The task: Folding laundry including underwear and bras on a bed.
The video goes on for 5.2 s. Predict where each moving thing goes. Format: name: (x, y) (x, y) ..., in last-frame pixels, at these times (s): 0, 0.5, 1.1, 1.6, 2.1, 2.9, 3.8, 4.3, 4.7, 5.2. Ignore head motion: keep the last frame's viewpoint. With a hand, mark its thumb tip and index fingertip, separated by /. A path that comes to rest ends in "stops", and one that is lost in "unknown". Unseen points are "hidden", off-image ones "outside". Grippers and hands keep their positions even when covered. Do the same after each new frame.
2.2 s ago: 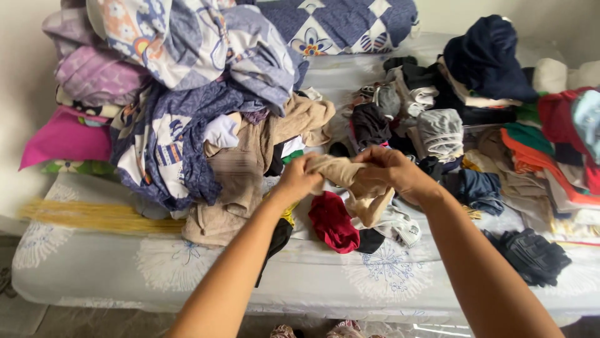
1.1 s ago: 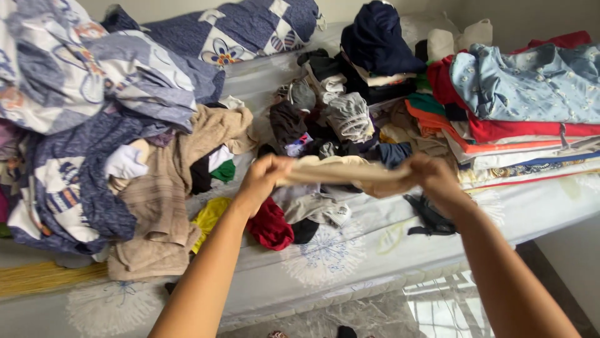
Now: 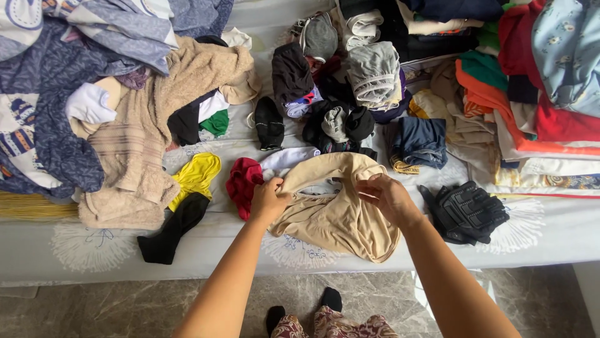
beige underwear: (336, 208) (340, 210) (324, 218) (245, 245) (256, 245) (278, 304) (338, 210) (341, 237) (343, 218) (352, 220)
left hand: (288, 195)/(282, 181) (296, 191)/(298, 183) (264, 173)/(273, 174) (140, 152)/(196, 164) (153, 173)/(188, 164) (241, 234)/(237, 235) (259, 228)/(253, 223) (280, 202)/(280, 191) (338, 254)/(337, 216) (339, 207)/(327, 195)
right hand: (372, 179)/(369, 181) (374, 194)/(376, 189) (444, 202)/(412, 198) (376, 212)/(366, 195) (403, 213)/(383, 205) (393, 251)/(396, 247) (486, 229)/(481, 229) (416, 218)/(428, 216) (363, 251)/(364, 211) (361, 214)/(342, 195)

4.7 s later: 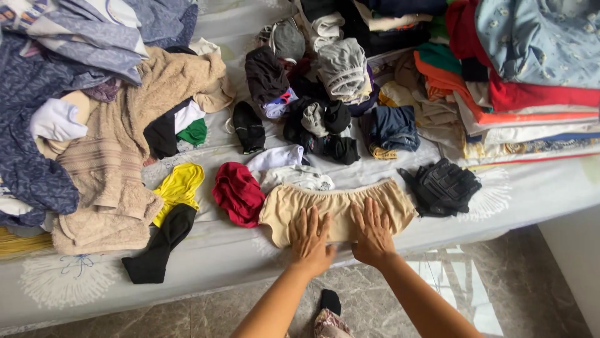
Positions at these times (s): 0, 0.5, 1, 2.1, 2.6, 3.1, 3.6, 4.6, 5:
beige underwear: (337, 210) (343, 206) (332, 131) (355, 74) (353, 62) (361, 67) stops
red underwear: (238, 193) (238, 193) (238, 193) (238, 193) (238, 193) (238, 193) (225, 199) (143, 218) (127, 269)
left hand: (335, 248)/(330, 211) (333, 200)/(319, 192) (323, 112)/(340, 121) (323, 74)/(337, 88) (270, 83)/(289, 87) (195, 189)/(201, 183) (227, 201)/(212, 186) (179, 182)/(205, 161) (151, 241)/(183, 208)
right hand: (359, 243)/(356, 204) (354, 202)/(334, 187) (341, 154)/(345, 114) (344, 93)/(362, 72) (336, 85)/(357, 55) (261, 185)/(259, 186) (245, 178)/(241, 171) (227, 169)/(221, 153) (204, 192)/(184, 194)

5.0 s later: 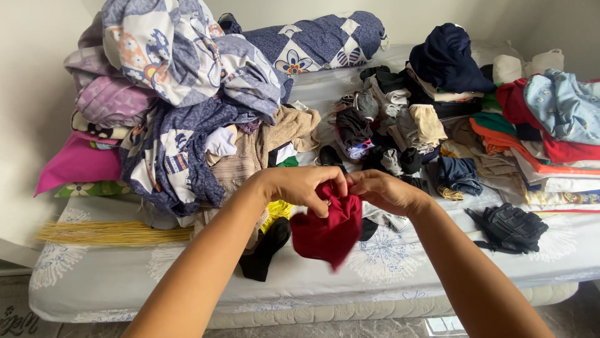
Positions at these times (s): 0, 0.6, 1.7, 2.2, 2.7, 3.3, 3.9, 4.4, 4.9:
red underwear: (328, 225) (353, 174) (392, 224) (425, 193) (460, 178) (428, 231) (420, 230) (396, 210) (372, 161)
left hand: (325, 217)/(342, 198) (273, 129)/(310, 140) (347, 168)/(339, 175) (373, 169)/(360, 177) (395, 156)/(402, 155) (379, 216)/(383, 212) (443, 241)/(419, 225) (382, 193)/(385, 192) (332, 153)/(355, 164)
right hand: (354, 188)/(336, 191) (411, 179)/(404, 173) (442, 198)/(442, 204) (490, 199)/(479, 195) (534, 174)/(524, 168) (488, 231)/(479, 220) (448, 242)/(447, 217) (422, 213)/(404, 206) (375, 164)/(364, 153)

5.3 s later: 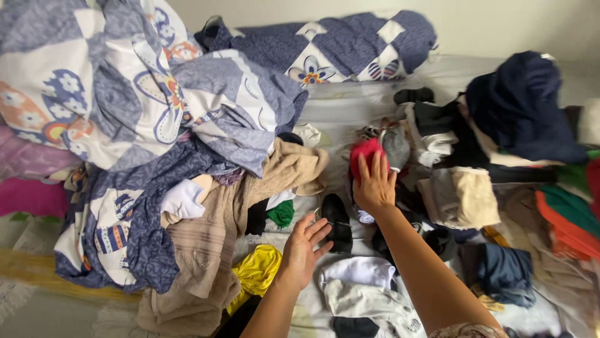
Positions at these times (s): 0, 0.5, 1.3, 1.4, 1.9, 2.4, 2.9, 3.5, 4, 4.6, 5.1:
red underwear: (367, 158) (360, 174) stops
yellow underwear: (256, 270) (256, 270) (261, 263) (259, 269) (346, 323) outside outside outside outside outside outside
left hand: (302, 216)/(312, 214) (274, 235)/(278, 232) (243, 266)/(250, 258) (249, 268)/(255, 259) (275, 266)/(266, 255) (384, 319)/(375, 321) (449, 333)/(455, 329) outside (380, 291)/(356, 279) (299, 293)/(298, 283) outside/(323, 328)
right hand: (355, 181)/(363, 153) (345, 199)/(361, 171) (269, 243)/(269, 245) (269, 240)/(269, 241) (436, 252)/(429, 241) (468, 308)/(452, 296) (463, 329)/(463, 318) (574, 284)/(571, 273) outside (590, 324)/(579, 301) outside/(596, 334)

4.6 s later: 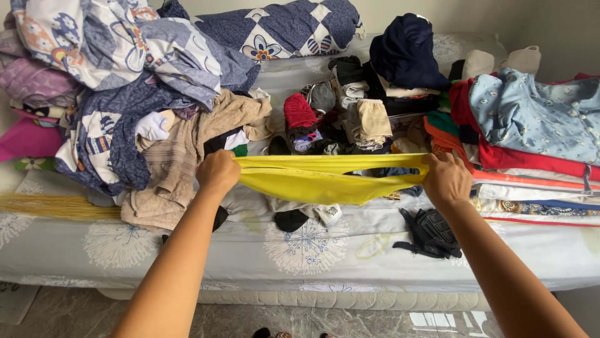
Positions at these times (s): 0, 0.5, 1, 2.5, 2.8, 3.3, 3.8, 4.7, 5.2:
yellow underwear: (330, 177) (346, 190) (340, 227) (265, 167) (303, 104) (300, 102) (301, 111) stops
black sock: (218, 218) (218, 218) (218, 218) (218, 218) (218, 218) (218, 218) (168, 192) (180, 181) (234, 165)
left hand: (234, 161)/(235, 160) (252, 197)/(256, 192) (271, 209)/(272, 209) (254, 152)/(284, 164) (245, 123)/(270, 127) (213, 176)/(224, 175) (182, 203)/(195, 203) (251, 223)/(254, 207) (250, 197)/(258, 190)
right hand: (431, 169)/(426, 157) (453, 186)/(443, 182) (423, 210)/(420, 210) (268, 185)/(270, 152) (308, 106)/(310, 96) (287, 127)/(295, 108) (219, 222)/(223, 210) (264, 175)/(260, 170) (322, 168)/(320, 163)

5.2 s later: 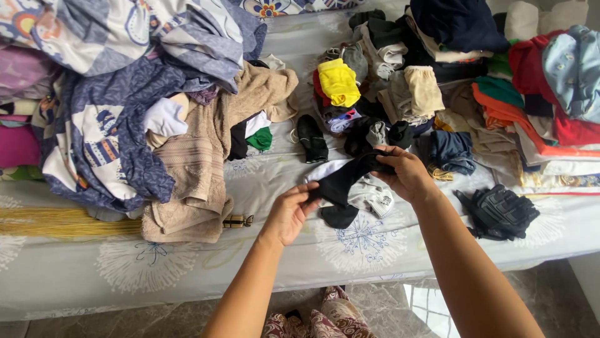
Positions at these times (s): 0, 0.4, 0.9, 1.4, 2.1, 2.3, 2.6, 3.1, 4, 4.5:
black sock: (345, 178) (300, 194) (283, 193) (318, 190) (338, 196) stops
black sock: (338, 216) (333, 213) (358, 180) (340, 204) (347, 202) stops
dark blue patterned cloth: (105, 141) (105, 141) (105, 141) (105, 141) (105, 141) (105, 141) (105, 141) (107, 159) (53, 172) (77, 199)
lilac patterned cloth: (22, 70) (22, 70) (22, 70) (22, 70) (22, 70) (22, 70) (22, 70) outside (0, 74) (75, 88)
left hand: (306, 195)/(313, 186) (283, 186)/(283, 187) (268, 175)/(279, 174) (302, 178)/(325, 178) (235, 135)/(237, 133) (142, 97)/(121, 84) (11, 40)/outside (87, 62)/(22, 7) outside (63, 45)/(27, 17)
right hand: (381, 155)/(377, 149) (344, 220)/(342, 206) (383, 162)/(373, 156) (362, 218)/(345, 208) (300, 137)/(304, 115) (207, 79)/(214, 31) (183, 54)/outside (143, 0)/outside outside (133, 62)/(133, 36)

